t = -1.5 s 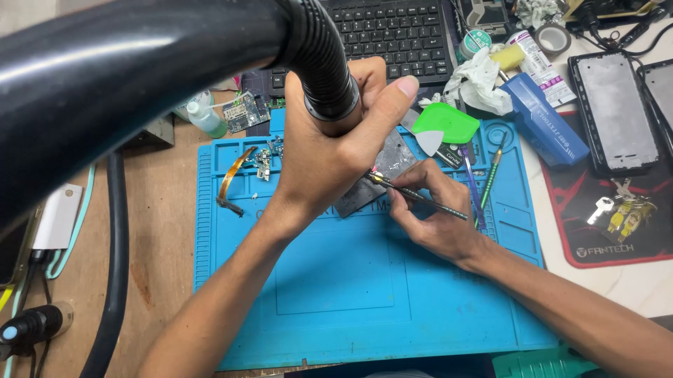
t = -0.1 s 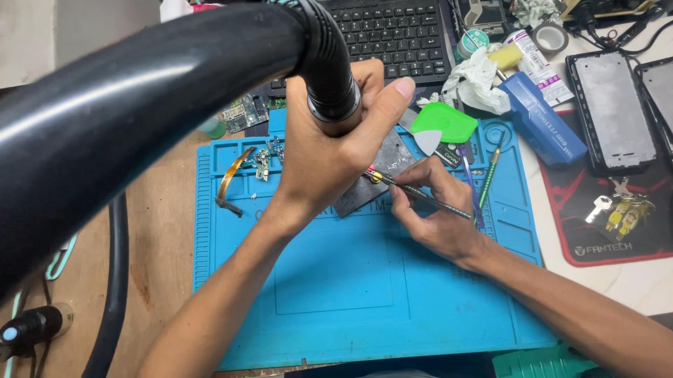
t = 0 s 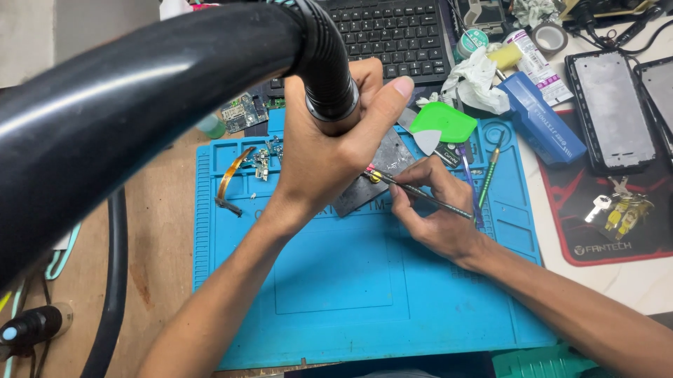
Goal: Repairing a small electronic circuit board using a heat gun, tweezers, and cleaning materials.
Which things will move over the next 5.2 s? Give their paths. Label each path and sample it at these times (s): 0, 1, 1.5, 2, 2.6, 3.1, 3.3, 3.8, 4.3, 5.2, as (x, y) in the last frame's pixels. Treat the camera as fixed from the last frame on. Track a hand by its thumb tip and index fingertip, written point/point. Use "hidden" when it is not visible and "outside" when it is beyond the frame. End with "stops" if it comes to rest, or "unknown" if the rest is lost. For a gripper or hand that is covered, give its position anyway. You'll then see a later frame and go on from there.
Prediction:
black hot air gun with hose: (330, 97) hidden hidden hidden outside outside outside outside outside outside
metal tweezers: (420, 194) (402, 252) (186, 323) outside (218, 335) (247, 312) (252, 314) (246, 325) (329, 248) (440, 154)
black holder plate with circuit board: (379, 172) (379, 172) (379, 172) (379, 172) (379, 172) (379, 172) (379, 172) (379, 172) (379, 172) (364, 169)
right hand: (393, 188)/(401, 181) (371, 235)/(371, 229) (176, 372)/(171, 348) outside (236, 329)/(225, 348) (252, 352)/(253, 329) (255, 346)/(255, 332) (242, 359)/(254, 337) (318, 290)/(322, 261) (405, 174)/(420, 170)

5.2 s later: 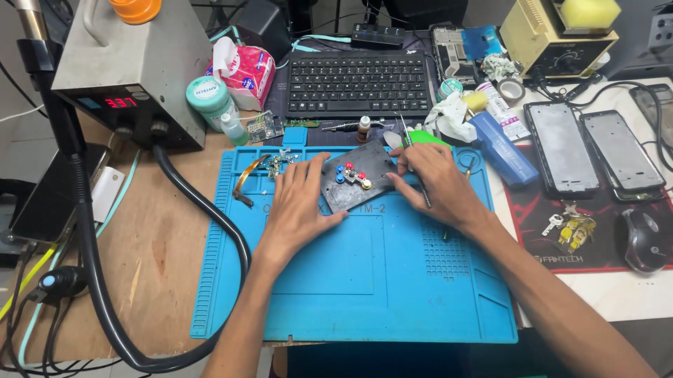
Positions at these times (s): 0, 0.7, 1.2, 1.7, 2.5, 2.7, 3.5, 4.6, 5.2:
metal tweezers: (416, 163) (411, 152) (464, 170) (485, 176) (505, 213) (525, 195) (422, 144) (429, 146) (433, 145)
black holder plate with circuit board: (357, 176) (366, 173) (388, 177) (399, 192) (408, 223) (417, 229) (396, 197) (408, 234) (409, 238)
yellow round magnet: (366, 184) (377, 184) (389, 198) (391, 211) (381, 238) (396, 245) (424, 182) (447, 225) (448, 235)
left hand: (339, 216)/(328, 154) (347, 211)/(355, 156) (356, 208)/(332, 139) (355, 211)/(328, 132) (358, 227)/(344, 144) (367, 233)/(353, 153) (371, 221)/(313, 201) (340, 255)/(328, 245) (319, 269)/(336, 245)
right hand: (388, 178)/(400, 174) (388, 194)/(402, 169) (403, 218)/(448, 176) (408, 232)/(467, 191) (382, 262)/(460, 223) (500, 225)/(460, 190) (450, 184)/(425, 156) (478, 207)/(436, 161) (482, 207)/(441, 160)

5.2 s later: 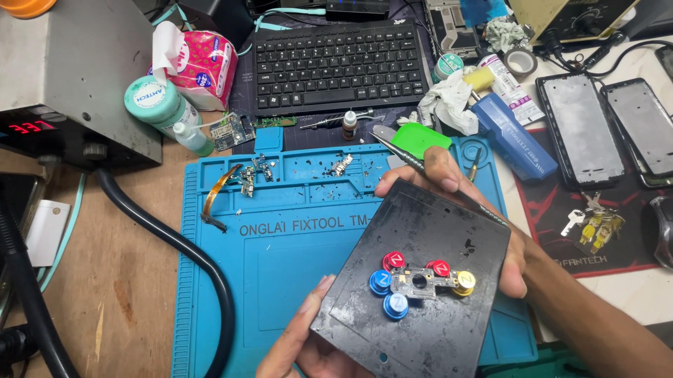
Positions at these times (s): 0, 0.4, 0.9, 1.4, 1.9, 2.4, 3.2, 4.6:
metal tweezers: (442, 180) (442, 180) (442, 180) (449, 180) (454, 181) (449, 180) (430, 186) (424, 165)
black holder plate with circuit board: (413, 283) (412, 283) (413, 288) (421, 294) (423, 296) (422, 293) (393, 280) (363, 206)
yellow round magnet: (463, 282) (462, 284) (463, 293) (471, 311) (472, 318) (473, 310) (443, 263) (339, 188)
left hand: (302, 344)/(324, 287) (301, 356)/(322, 283) (324, 323)/(329, 286) (335, 357)/(326, 300) (308, 325)/(332, 300) (312, 373)/(316, 316) (320, 331)/(288, 271) (300, 144)/(294, 127)
right hand: (524, 288)/(451, 193) (525, 290)/(453, 195) (523, 298)/(454, 198) (536, 315)/(464, 201) (538, 321)/(466, 203) (539, 313)/(463, 201) (490, 288)/(434, 200) (398, 156)/(402, 161)

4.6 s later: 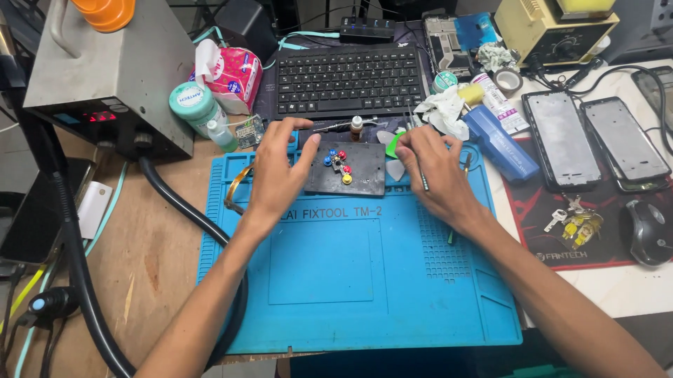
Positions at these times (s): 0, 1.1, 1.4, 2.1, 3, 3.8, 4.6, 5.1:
metal tweezers: (419, 155) (401, 190) (401, 190) (401, 190) (401, 190) (401, 190) (401, 190) hidden
crumpled white tissue: (443, 111) (443, 111) (456, 100) (360, 133) (414, 167) (375, 187) stops
purple toothbrush: hidden (453, 188) (453, 188) (452, 196) (453, 102) (344, 173) (391, 151) (379, 162)
small squeeze bottle of green liquid: (221, 135) (221, 135) (221, 135) (221, 135) (221, 135) (222, 133) (297, 121) (304, 123)
left hand: (315, 134)/(311, 121) (376, 158)/(363, 162) (411, 162)/(394, 168) (348, 145)/(366, 130) (371, 164)/(396, 149) (227, 142)/(203, 126) (303, 122)/(293, 101) (295, 120)/(294, 106)
right hand: (397, 149)/(401, 155) (461, 119)/(472, 110) (475, 110)/(482, 109) (428, 174)/(428, 145) (456, 129)/(462, 106) (366, 190)/(353, 180) (399, 168)/(390, 152) (393, 181)/(381, 169)

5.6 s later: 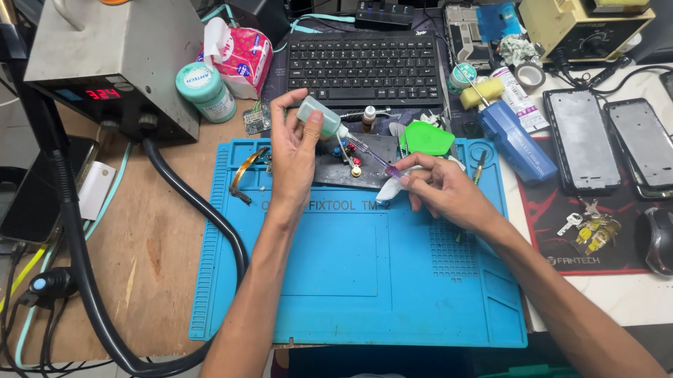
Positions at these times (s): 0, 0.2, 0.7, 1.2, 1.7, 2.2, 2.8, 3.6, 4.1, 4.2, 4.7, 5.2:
purple toothbrush: (387, 166) (388, 167) (390, 169) (390, 171) (390, 171) (388, 170) (388, 168) (354, 165) (377, 155) (384, 148) (389, 147) (384, 153)
small squeeze bottle of green liquid: (321, 118) (320, 116) (320, 117) (320, 116) (318, 115) (318, 116) (319, 116) (214, 123) (228, 122) stops
left hand: (320, 112)/(305, 89) (321, 113)/(306, 93) (323, 112)/(307, 92) (321, 112)/(305, 92) (320, 112)/(305, 92) (316, 109)/(305, 89) (329, 121)/(307, 101) (227, 127)/(201, 107) (234, 133)/(195, 108) (232, 131)/(177, 100) (307, 158)/(333, 119) (335, 190)/(330, 125)
right hand: (404, 182)/(391, 172) (403, 182)/(389, 173) (404, 183)/(391, 175) (404, 184)/(389, 177) (404, 182)/(389, 178) (404, 184)/(388, 177) (402, 181)/(389, 170) (368, 176)/(355, 166) (392, 171)/(381, 153) (403, 164)/(392, 148) (409, 155)/(398, 147) (409, 158)/(391, 156)

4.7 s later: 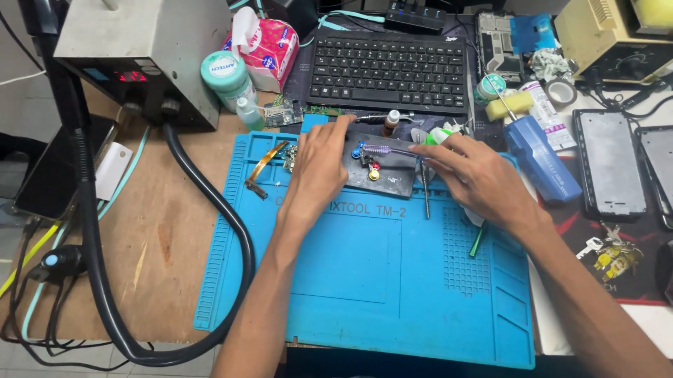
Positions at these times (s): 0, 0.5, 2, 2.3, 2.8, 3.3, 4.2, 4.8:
purple toothbrush: (410, 153) (405, 159) (402, 153) (407, 163) (410, 148) (428, 133) (471, 131) (449, 143)
left hand: (325, 157)/(356, 120) (350, 191)/(352, 125) (351, 197)/(350, 133) (350, 196)/(350, 132) (350, 198)/(352, 130) (348, 203)/(357, 132) (348, 196)/(349, 137) (351, 198)/(351, 136)
right hand: (431, 163)/(420, 154) (429, 166)/(411, 163) (429, 156)/(409, 158) (437, 163)/(420, 167) (434, 160)/(418, 154) (438, 145)/(431, 132) (452, 141)/(458, 126) (440, 146)/(447, 137)

